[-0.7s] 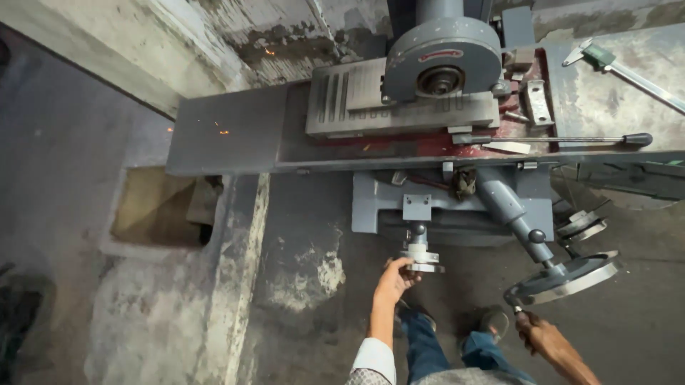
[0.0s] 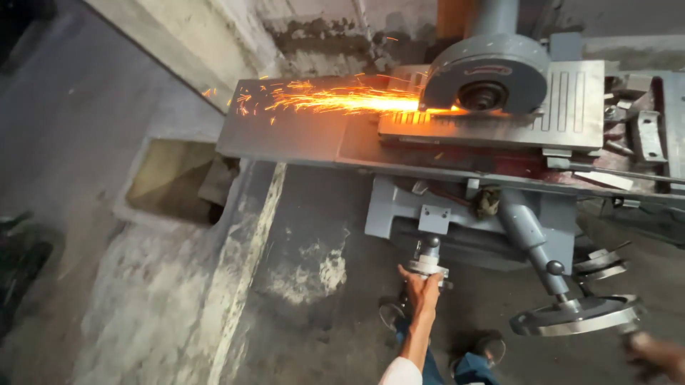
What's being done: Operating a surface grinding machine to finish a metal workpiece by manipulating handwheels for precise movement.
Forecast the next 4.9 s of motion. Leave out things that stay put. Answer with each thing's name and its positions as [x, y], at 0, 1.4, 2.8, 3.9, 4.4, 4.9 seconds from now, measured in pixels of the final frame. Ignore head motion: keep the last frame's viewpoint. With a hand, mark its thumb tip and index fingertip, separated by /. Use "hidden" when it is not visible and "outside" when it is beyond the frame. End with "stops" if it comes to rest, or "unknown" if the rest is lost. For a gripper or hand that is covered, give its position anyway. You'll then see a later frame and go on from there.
left hand: [440, 276]/[399, 268] [442, 272]/[399, 265] [439, 277]/[398, 271] [420, 271]/[421, 273] [431, 269]/[443, 283] [418, 269]/[448, 282]
right hand: [619, 330]/[617, 340] [566, 349]/[557, 363] [590, 338]/[578, 347] [550, 346]/[549, 336] [541, 339]/[538, 330] [522, 335]/[522, 341]

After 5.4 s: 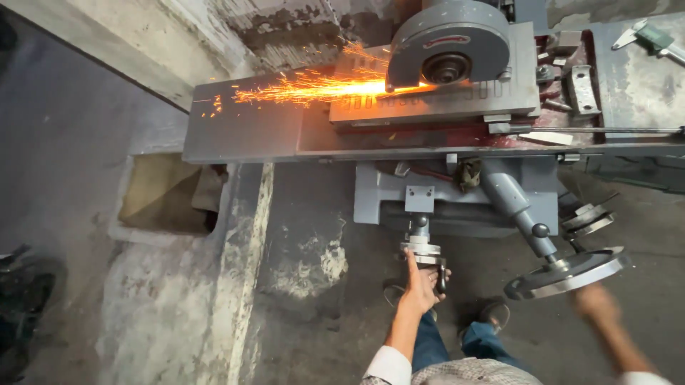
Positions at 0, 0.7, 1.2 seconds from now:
left hand: [405, 250]/[445, 264] [410, 253]/[435, 260] [390, 254]/[433, 265]
right hand: [580, 278]/[583, 290] [536, 308]/[531, 325] [535, 311]/[529, 330]

